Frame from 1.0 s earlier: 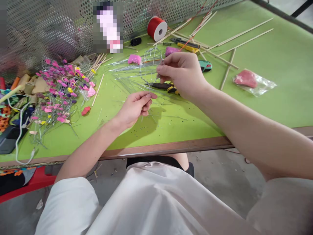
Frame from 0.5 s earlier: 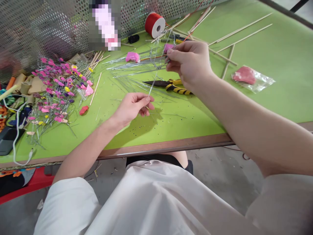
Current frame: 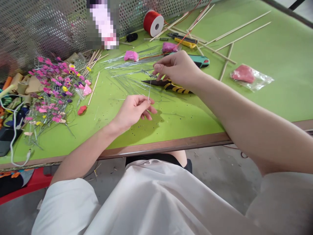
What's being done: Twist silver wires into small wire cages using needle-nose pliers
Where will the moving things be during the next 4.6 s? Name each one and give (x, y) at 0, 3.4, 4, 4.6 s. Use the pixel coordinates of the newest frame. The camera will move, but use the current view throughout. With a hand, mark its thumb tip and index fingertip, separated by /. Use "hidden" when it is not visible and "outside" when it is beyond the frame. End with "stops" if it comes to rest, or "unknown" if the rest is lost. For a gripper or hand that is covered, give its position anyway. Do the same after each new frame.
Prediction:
silver wire cage with long stem: (148, 70) (86, 68) (102, 62) (130, 52)
left hand: (150, 103)/(154, 106) (105, 94)/(108, 93) (118, 91)/(120, 91) (146, 88)/(142, 85)
right hand: (153, 69)/(153, 73) (95, 62)/(96, 58) (130, 83)/(133, 79) (138, 89)/(145, 87)

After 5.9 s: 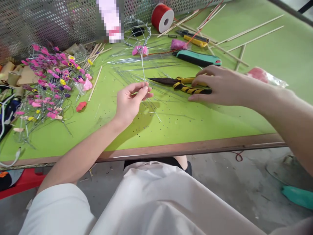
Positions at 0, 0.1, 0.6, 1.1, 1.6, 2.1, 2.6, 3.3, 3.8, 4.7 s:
silver wire cage with long stem: (139, 42) (139, 42) (149, 44) (155, 52) (183, 59) (184, 63) (186, 64) (189, 64) (188, 61) (190, 63)
left hand: (147, 88)/(149, 85) (147, 87)/(149, 86) (158, 92)/(156, 92) (155, 95)/(158, 97) (155, 103)/(160, 103) (159, 99)/(157, 100) (156, 98)/(157, 103) (155, 96)/(155, 98) (155, 97)/(154, 105) (158, 102)/(152, 106)
right hand: (187, 99)/(190, 89) (184, 99)/(190, 89) (157, 91)/(154, 94) (157, 86)/(157, 91) (162, 92)/(162, 96) (161, 94)/(156, 97) (158, 97)/(156, 98) (156, 96)/(159, 94) (155, 98)/(158, 97) (151, 104)/(162, 102)

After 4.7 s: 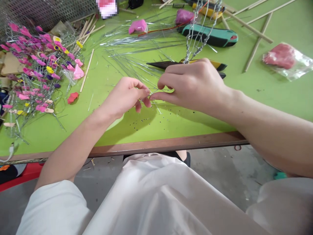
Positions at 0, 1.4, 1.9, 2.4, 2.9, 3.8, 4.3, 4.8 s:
silver wire cage with long stem: (198, 38) (195, 43) (199, 48) (208, 57) (207, 49) (201, 47) (195, 53) (208, 52)
left hand: (156, 91)/(150, 97) (156, 105)/(151, 107) (153, 105)/(148, 103) (168, 107)/(152, 113) (153, 94)/(149, 93) (149, 88)/(155, 91) (152, 85)/(155, 87) (152, 84)/(151, 88)
right hand: (148, 94)/(162, 92) (149, 102)/(171, 102) (152, 97)/(172, 100) (155, 98)/(176, 106) (154, 94)/(163, 99) (154, 87)/(160, 92) (154, 84)/(154, 89) (152, 83)/(153, 88)

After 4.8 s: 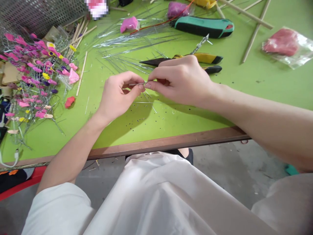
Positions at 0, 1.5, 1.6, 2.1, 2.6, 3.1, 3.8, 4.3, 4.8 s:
silver wire cage with long stem: (199, 47) (190, 49) (190, 50) (184, 50) (187, 50) (188, 49) (185, 50) (181, 51) (182, 52)
left hand: (145, 84)/(144, 88) (142, 86)/(140, 97) (142, 87)/(139, 97) (141, 83)/(139, 94) (144, 83)/(142, 93) (143, 82)/(144, 90) (143, 87)/(142, 98) stops
right hand: (145, 84)/(148, 88) (146, 91)/(143, 92) (148, 90)/(144, 92) (149, 90)/(141, 90) (148, 88)/(147, 93) (150, 88)/(151, 91) (148, 92)/(148, 93) (149, 93)/(153, 94) (150, 93)/(153, 96)

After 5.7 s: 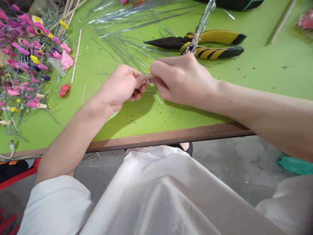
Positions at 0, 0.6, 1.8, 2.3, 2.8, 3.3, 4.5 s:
silver wire cage with long stem: (200, 30) (206, 35) (188, 37) (188, 38) (189, 41) (189, 41) (191, 43)
left hand: (145, 79)/(143, 90) (149, 88)/(142, 92) (142, 80)/(143, 85) (147, 72)/(138, 87) (144, 77)/(143, 84) (143, 78)/(145, 81) (144, 78)/(142, 84)
right hand: (158, 79)/(157, 85) (152, 86)/(160, 90) (147, 71)/(147, 81) (150, 80)/(151, 84) (146, 82)/(144, 85) (149, 81)/(147, 86) (149, 83)/(152, 86)

